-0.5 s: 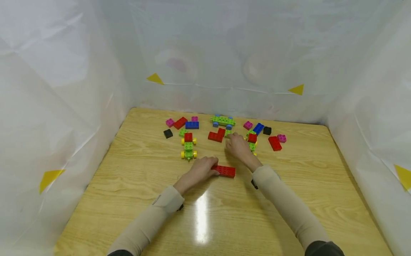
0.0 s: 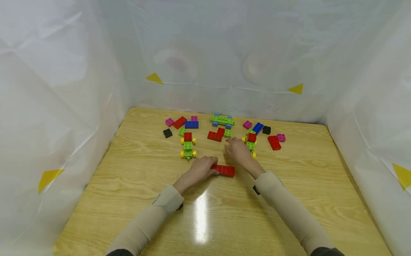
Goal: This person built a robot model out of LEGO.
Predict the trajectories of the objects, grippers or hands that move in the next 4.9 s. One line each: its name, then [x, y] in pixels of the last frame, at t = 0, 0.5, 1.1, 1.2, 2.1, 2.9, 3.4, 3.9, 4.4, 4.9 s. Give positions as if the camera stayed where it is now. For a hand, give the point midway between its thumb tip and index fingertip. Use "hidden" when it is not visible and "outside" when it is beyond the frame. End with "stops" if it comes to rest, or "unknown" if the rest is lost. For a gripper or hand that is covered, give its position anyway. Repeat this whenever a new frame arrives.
small lime green square brick: [250, 132] [250, 132] [250, 132] [250, 132] [251, 132] [254, 131] [257, 128] [253, 128] [245, 134] [230, 154]
right hand: [228, 144] [251, 128] [254, 128] [253, 129] [255, 131] [257, 131] [260, 127] [255, 128] [245, 136] [231, 155]

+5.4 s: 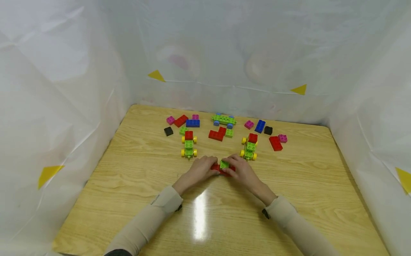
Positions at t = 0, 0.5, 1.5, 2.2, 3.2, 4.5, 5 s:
left hand: [219, 171] [219, 171] [219, 171] [219, 171] [219, 171] [184, 130] [187, 131]

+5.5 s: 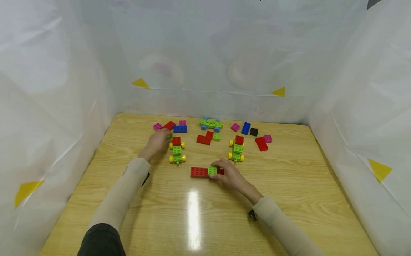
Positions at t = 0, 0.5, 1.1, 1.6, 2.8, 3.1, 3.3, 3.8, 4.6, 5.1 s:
small lime green square brick: [170, 137] [169, 138] [164, 138] [163, 137] [203, 167] [204, 168] stops
left hand: [173, 139] [172, 139] [167, 137] [167, 137] [206, 167] [207, 168] [207, 169] stops

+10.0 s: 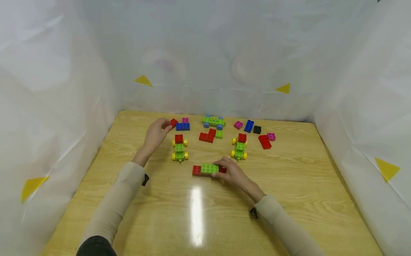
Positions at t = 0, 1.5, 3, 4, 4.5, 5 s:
flat red rectangular brick: [173, 123] [173, 124] [170, 125] [171, 120] [186, 125] [200, 139]
left hand: [174, 126] [173, 129] [171, 128] [171, 124] [185, 129] [199, 143]

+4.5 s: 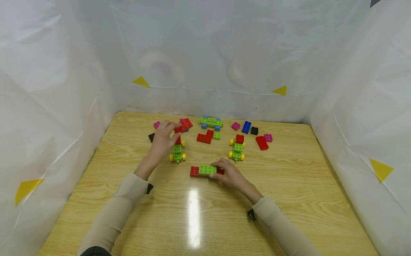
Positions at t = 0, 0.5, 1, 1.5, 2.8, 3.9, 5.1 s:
flat red rectangular brick: [184, 126] [198, 140] [205, 155] [207, 163] [208, 167] stops
left hand: [183, 131] [198, 144] [205, 159] [206, 165] [207, 170] stops

